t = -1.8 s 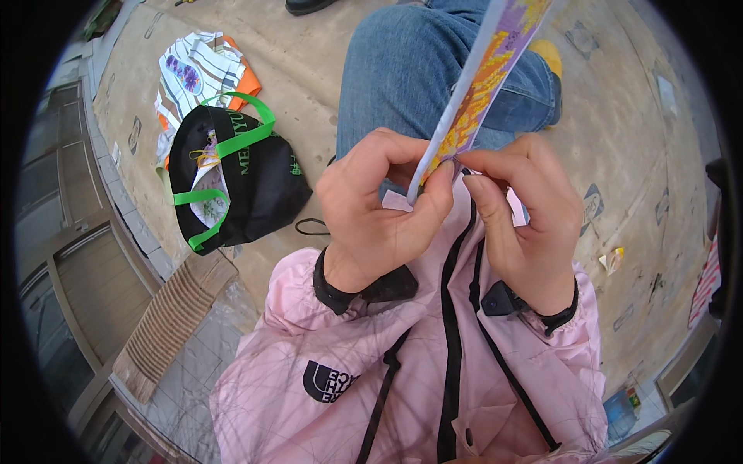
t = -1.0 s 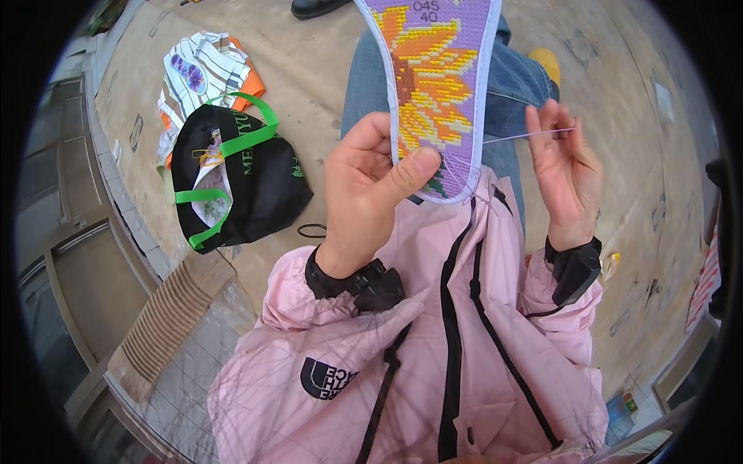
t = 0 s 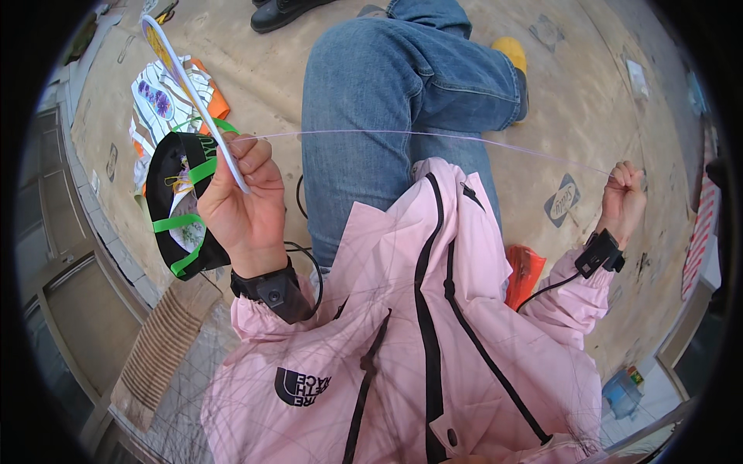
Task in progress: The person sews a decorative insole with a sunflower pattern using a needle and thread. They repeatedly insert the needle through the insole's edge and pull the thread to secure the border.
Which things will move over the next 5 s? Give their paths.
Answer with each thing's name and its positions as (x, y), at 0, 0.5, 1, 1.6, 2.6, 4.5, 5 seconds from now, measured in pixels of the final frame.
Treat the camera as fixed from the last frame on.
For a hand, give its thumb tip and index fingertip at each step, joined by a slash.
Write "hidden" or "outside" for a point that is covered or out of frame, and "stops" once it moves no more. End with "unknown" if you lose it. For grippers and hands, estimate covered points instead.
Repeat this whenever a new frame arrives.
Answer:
purple sunflower-pattern insole: (188, 88) (414, 76) (458, 89) (405, 94) (449, 89) (383, 72) (408, 71)
sewing needle with purple thread: (615, 175) (503, 163) (468, 175) (408, 198) hidden (410, 173) (413, 175)
left hand: (214, 157)/(224, 139) (404, 177)/(401, 145) (428, 196)/(429, 160) (375, 195)/(429, 147) (407, 201)/(415, 146) (391, 183)/(356, 160) (398, 182)/(366, 168)
right hand: (639, 168)/(635, 176) (517, 162)/(515, 154) (452, 192)/(455, 178) (436, 209)/(424, 190) (445, 198)/(444, 192) (440, 192)/(428, 171) (442, 192)/(433, 174)

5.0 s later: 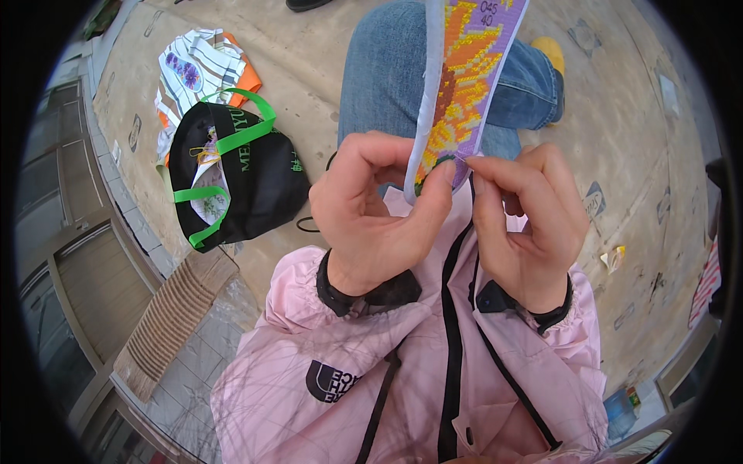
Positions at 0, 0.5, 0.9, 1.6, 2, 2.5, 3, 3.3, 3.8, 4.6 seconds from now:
purple sunflower-pattern insole: (468, 56) (530, 80) (529, 68) (508, 56) (325, 37) (512, 72) (514, 81) (517, 79) (465, 81) (485, 90)
sewing needle with purple thread: (463, 161) (467, 157) (524, 162) (592, 172) (633, 188) hidden hidden hidden (462, 187) (469, 198)
left hand: (448, 167)/(418, 148) (446, 163)/(435, 149) (457, 165)/(434, 139) (457, 155)/(454, 129) (332, 107)/(337, 89) (475, 180)/(475, 144) (473, 185)/(485, 154) (471, 179)/(482, 155) (441, 164)/(469, 182) (447, 178)/(481, 181)
right hand: (490, 182)/(486, 162) (480, 171)/(477, 154) (515, 137)/(505, 139) (629, 145)/(628, 142) (651, 177)/(649, 181) (509, 160)/(508, 154) (496, 183)/(497, 173) (495, 185)/(500, 172) (486, 201)/(488, 184) (489, 203)/(493, 192)

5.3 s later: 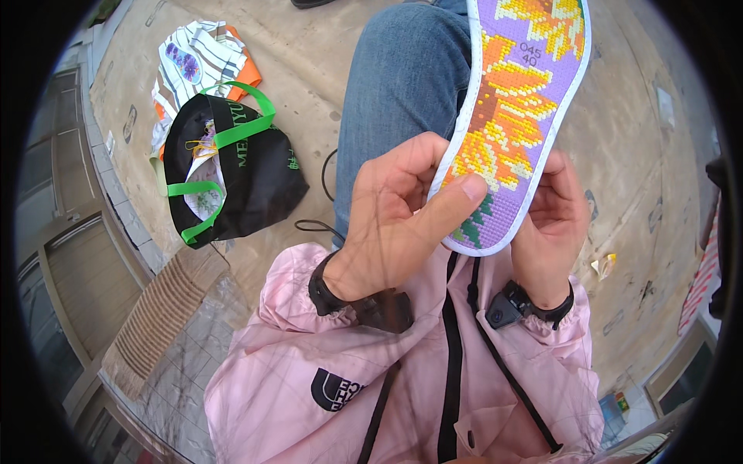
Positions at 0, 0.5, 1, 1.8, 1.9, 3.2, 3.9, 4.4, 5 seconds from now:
purple sunflower-pattern insole: (519, 87) (472, 64) (336, 39) (475, 72) (476, 73) (571, 103) (489, 62) (543, 94) (498, 85)
sewing needle with purple thread: (477, 170) (476, 151) (709, 318) (480, 167) (480, 167) hidden (590, 164) hidden hidden
left hand: (477, 182)/(479, 171) (465, 162)/(450, 139) (351, 106)/(336, 104) (462, 177)/(436, 151) (462, 175)/(436, 150) (489, 193)/(479, 161) (456, 159)/(457, 132) (487, 194)/(492, 170) (475, 188)/(504, 177)
right hand: (502, 191)/(505, 154) (546, 199)/(558, 198) unknown

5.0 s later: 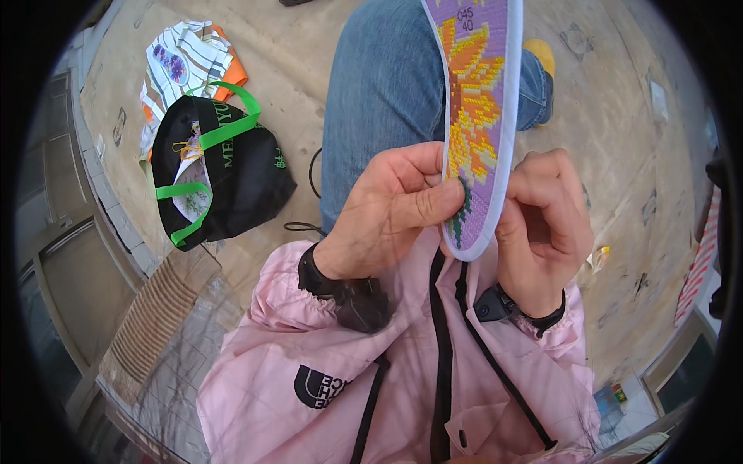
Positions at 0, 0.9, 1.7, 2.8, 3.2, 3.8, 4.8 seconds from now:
purple sunflower-pattern insole: (478, 75) (452, 89) (530, 88) (396, 35) (560, 181) (527, 314) (569, 290)
sewing needle with purple thread: hidden (454, 201) hidden (699, 270) (642, 233) (514, 181) (646, 220)
left hand: (455, 185)/(488, 171) (425, 185)/(444, 200) (465, 192)/(476, 172) (389, 108)/(370, 109) (405, 129)/(407, 121) (451, 212)/(483, 222) (380, 256)/(452, 309)
right hand: (493, 194)/(496, 184) (474, 217)/(481, 199) (494, 186)/(504, 172) (700, 277)/(690, 282) (587, 139)/(590, 130) (514, 178)/(514, 181) (654, 212)/(653, 215)

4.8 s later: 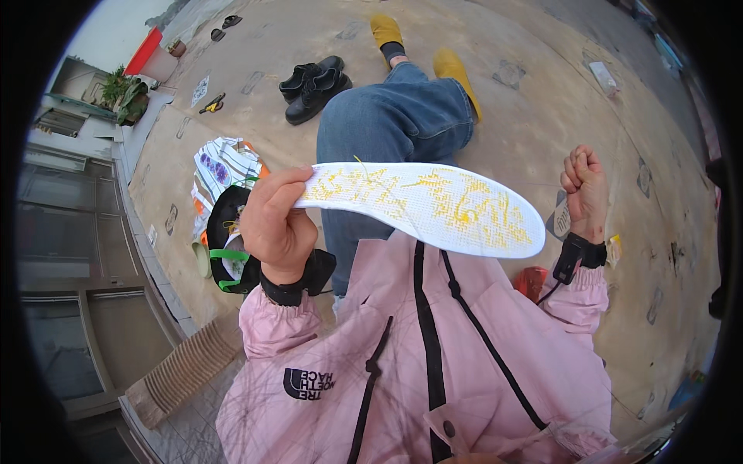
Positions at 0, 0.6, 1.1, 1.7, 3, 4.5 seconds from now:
purple sunflower-pattern insole: (424, 203) (260, 70) (282, 81) (357, 76) (392, 55) (386, 72)
sewing needle with purple thread: (574, 162) (575, 167) (497, 150) hidden (394, 114) hidden
left hand: (293, 189)/(298, 180) (250, 149)/(241, 158) (280, 153)/(278, 158) (352, 148)/(355, 149) (385, 116)/(378, 108) (376, 139)/(373, 128)
right hand: (577, 150)/(576, 152) (579, 161)/(578, 163) (499, 130)/(497, 134) (472, 133)/(470, 133) (412, 125)/(399, 104) (396, 129)/(385, 131)

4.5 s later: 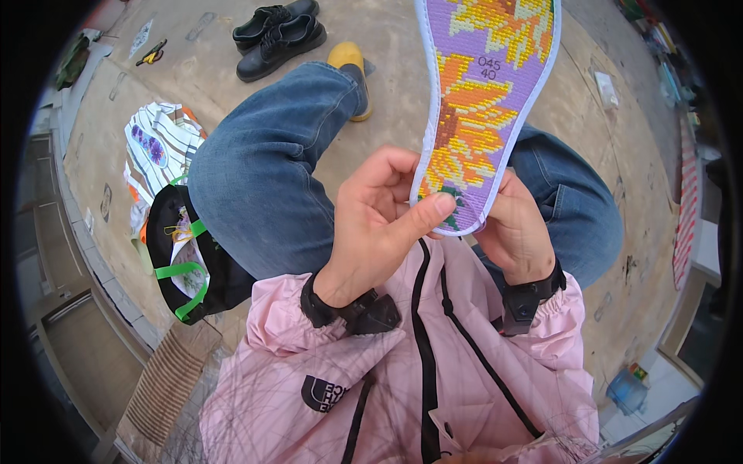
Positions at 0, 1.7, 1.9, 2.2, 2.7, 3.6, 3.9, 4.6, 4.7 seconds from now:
purple sunflower-pattern insole: (484, 87) (468, 126) (469, 128) (470, 129) (470, 129) (432, 133) (436, 135) (457, 122) (434, 119)
left hand: (449, 203)/(436, 171) (438, 220)/(444, 198) (439, 217)/(442, 196) (438, 217)/(442, 200) (435, 219)/(443, 199) (411, 219)/(453, 187) (412, 215)/(453, 191) (429, 210)/(426, 179) (424, 206)/(419, 179)
right hand: (467, 179)/(442, 168) (452, 213)/(450, 190) (451, 212)/(449, 189) (452, 213)/(450, 190) (453, 209)/(455, 196) (441, 215)/(451, 203) (440, 217)/(450, 205) (463, 196)/(470, 168) (471, 188)/(482, 162)

